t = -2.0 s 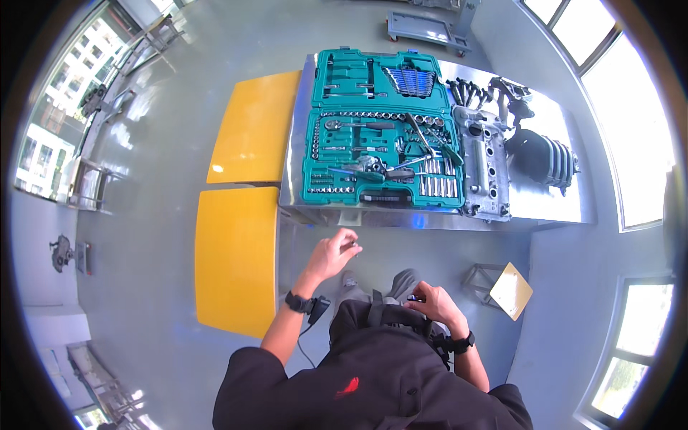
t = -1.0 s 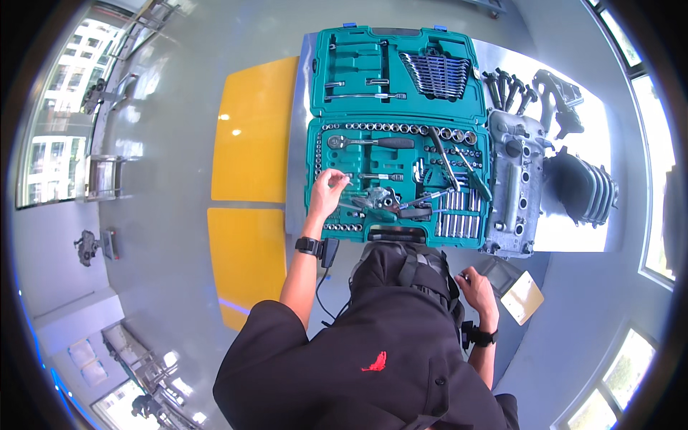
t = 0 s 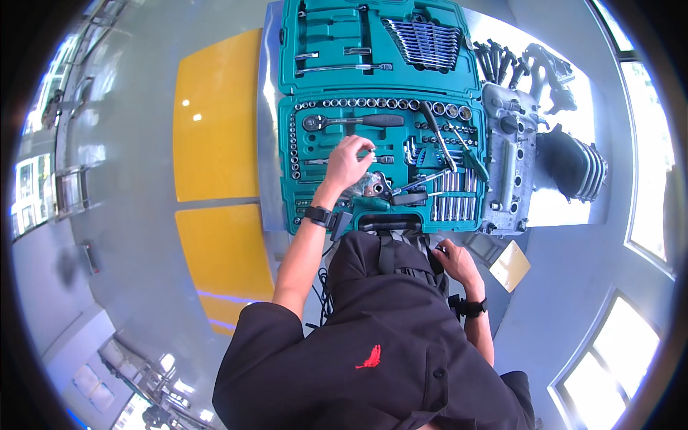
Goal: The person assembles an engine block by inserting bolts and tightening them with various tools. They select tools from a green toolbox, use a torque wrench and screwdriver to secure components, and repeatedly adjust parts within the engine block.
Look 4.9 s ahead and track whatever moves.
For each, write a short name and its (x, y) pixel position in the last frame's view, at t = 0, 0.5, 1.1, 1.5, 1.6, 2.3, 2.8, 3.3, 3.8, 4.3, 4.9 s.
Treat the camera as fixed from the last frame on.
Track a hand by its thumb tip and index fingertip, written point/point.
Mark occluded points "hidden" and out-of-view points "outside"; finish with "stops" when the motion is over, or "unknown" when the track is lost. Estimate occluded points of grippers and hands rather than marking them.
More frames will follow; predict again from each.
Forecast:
short chrome extension bar: (368, 152) (375, 149) (384, 147) (385, 148) (387, 146) (387, 146) (387, 146) (388, 147) (386, 147) stops
small black-handled ratchet: (440, 248) (441, 247) (436, 243) (443, 236) (446, 233) (458, 219) hidden hidden hidden hidden (459, 224)
left hand: (372, 155)/(371, 148) (400, 155)/(400, 151) (380, 161)/(384, 151) (381, 154)/(384, 151) (382, 153)/(384, 150) (378, 153)/(380, 150) (377, 153)/(378, 150) (377, 152)/(378, 150) (377, 152)/(378, 150) (374, 147)/(377, 143) (286, 201)/(281, 195)
right hand: (436, 252)/(442, 248) (437, 251)/(443, 248) (433, 249)/(439, 244) (438, 243)/(440, 241) (448, 221)/(449, 226) (450, 199)/(445, 221) (449, 199)/(444, 222) (449, 199)/(443, 223) (449, 198)/(444, 222) (450, 195)/(445, 219) (455, 193)/(448, 217)

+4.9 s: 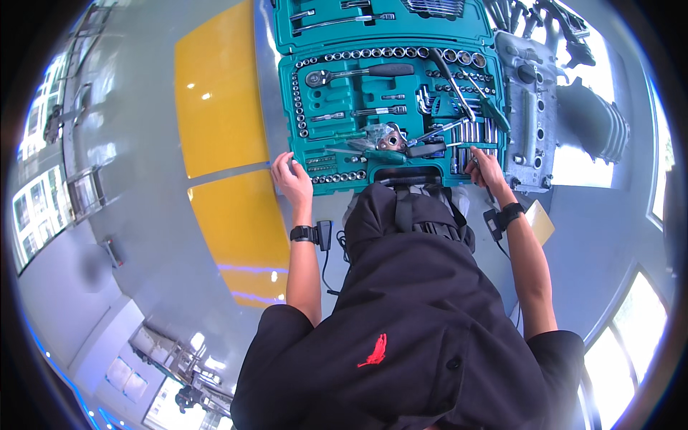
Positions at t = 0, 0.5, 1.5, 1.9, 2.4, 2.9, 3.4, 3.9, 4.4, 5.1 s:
small black-handled ratchet: (482, 177) (460, 148) (404, 88) (406, 86) (406, 86) (406, 86) (406, 86) hidden hidden hidden
green-handled screwdriver: (369, 154) (369, 154) (376, 153) (359, 148) (329, 140) (439, 209) (450, 350) (452, 372) (446, 407) (440, 415)
green-handled screwdriver: (487, 103) (487, 103) (487, 103) (487, 103) (491, 106) (515, 270) (441, 352) (453, 385) (443, 414) (407, 418)
left hand: (297, 161)/(292, 155) (298, 153)/(298, 151) (380, 166)/(383, 150) (378, 164)/(384, 148) (342, 154)/(326, 136) (449, 223)/(438, 219) (440, 355)/(449, 345) (441, 376)/(447, 371) (443, 410)/(439, 402) (436, 414)/(445, 415)

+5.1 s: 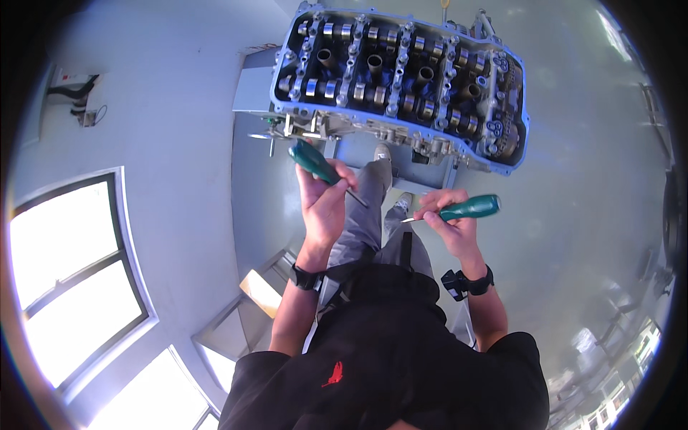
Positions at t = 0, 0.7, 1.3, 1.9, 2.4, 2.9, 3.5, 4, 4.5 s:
green-handled screwdriver: (329, 174) (294, 45) (366, 69) (365, 66) (365, 67) (365, 63) (367, 56) (365, 73) (367, 77)
green-handled screwdriver: (447, 213) (471, 109) (431, 59) (414, 37) (421, 37) (387, 53) (422, 1) (382, 35) (371, 39)
left hand: (345, 184)/(309, 141) (231, 56)/(296, 55) (366, 76)/(372, 68) (364, 80)/(358, 60) (363, 82)/(357, 60) (361, 76)/(357, 56) (359, 65)/(366, 47) (367, 92)/(366, 64) (368, 94)/(359, 69)
right hand: (429, 215)/(440, 205) (465, 132)/(485, 118) (425, 89)/(449, 76) (412, 60)/(432, 47) (406, 56)/(437, 48) (381, 81)/(391, 59) (431, 29)/(454, 15) (383, 62)/(388, 45) (391, 73)/(383, 50)

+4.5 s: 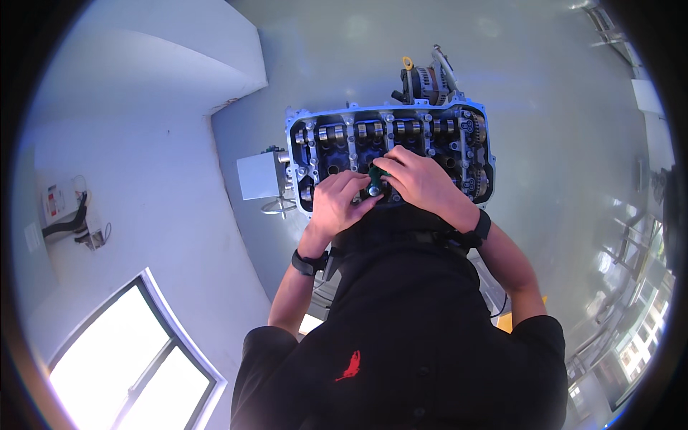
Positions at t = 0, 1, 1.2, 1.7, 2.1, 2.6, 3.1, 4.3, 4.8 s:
green-handled screwdriver: (373, 187) (367, 179) (365, 176) (363, 188) (368, 171) (373, 159) (375, 163) (371, 161) (367, 170)
green-handled screwdriver: (375, 170) (375, 160) (376, 150) (396, 173) (397, 180) (414, 171) (414, 178) (390, 174) (380, 176)
left hand: (377, 198)/(367, 184) (374, 188)/(368, 167) (374, 185)/(367, 163) (362, 198)/(367, 178) (365, 181)/(371, 161) (374, 168)/(378, 150) (372, 169)/(380, 153) (371, 170)/(376, 153) (367, 182)/(372, 163)
right hand: (391, 182)/(381, 166) (384, 170)/(386, 157) (386, 164)/(386, 152) (410, 192)/(415, 173) (404, 192)/(402, 174) (419, 187)/(421, 170) (417, 193)/(420, 175) (392, 186)/(392, 167) (380, 188)/(385, 171)

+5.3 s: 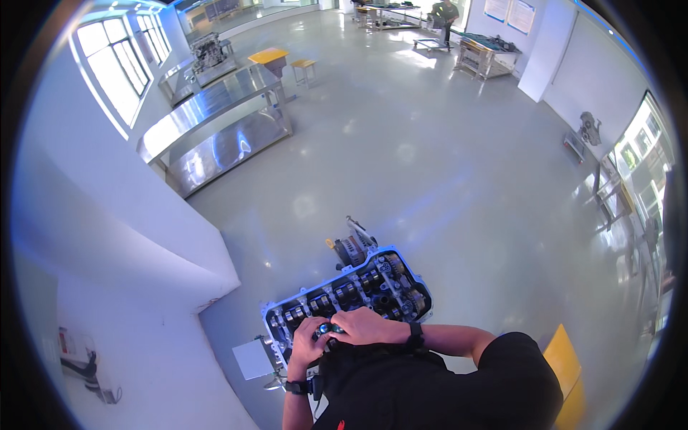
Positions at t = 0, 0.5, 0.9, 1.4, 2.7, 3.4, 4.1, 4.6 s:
green-handled screwdriver: (324, 328) (322, 329) (321, 329) (314, 338) (448, 397) outside outside outside
green-handled screwdriver: (337, 328) (335, 327) (333, 326) (374, 315) (453, 404) outside outside hidden
left hand: (333, 335)/(328, 323) (331, 336)/(328, 324) (330, 334)/(326, 322) (297, 343)/(294, 326) (447, 405)/(442, 399) outside outside outside
right hand: (334, 338)/(339, 324) (334, 339)/(337, 326) (333, 339)/(339, 323) (379, 317)/(380, 314) (460, 418)/(464, 415) outside outside outside

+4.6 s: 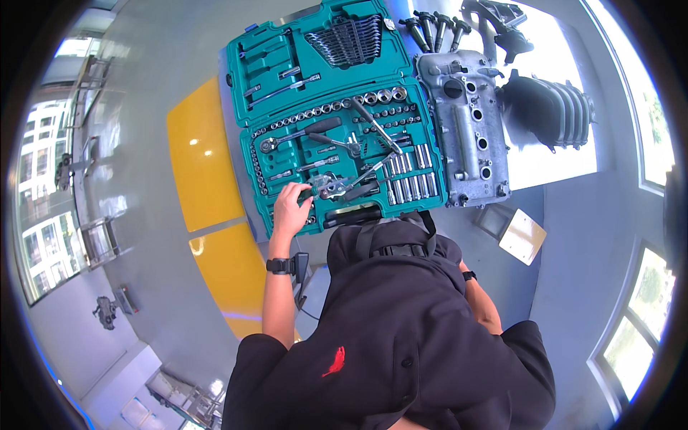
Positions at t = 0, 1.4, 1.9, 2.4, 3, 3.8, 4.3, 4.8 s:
green-handled screwdriver: hidden (359, 198) (339, 183) (334, 186) (301, 190) (286, 191) stops
hex key set in green holder: (365, 143) (365, 143) (365, 143) (365, 143) (365, 143) (365, 143) (324, 167) (298, 218)
left hand: (312, 200)/(310, 189) (294, 140)/(294, 130) (314, 189)/(319, 192) (343, 200)/(332, 193) (316, 204)/(306, 197) (352, 174)/(344, 160) (302, 164)/(306, 164) (263, 203)/(295, 196)
right hand: (440, 247)/(443, 245) (369, 203)/(361, 189) (377, 163)/(369, 155) (397, 139)/(398, 135) (402, 141)/(403, 141) (420, 147)/(411, 152) (390, 153)/(398, 160) (395, 151)/(406, 152)

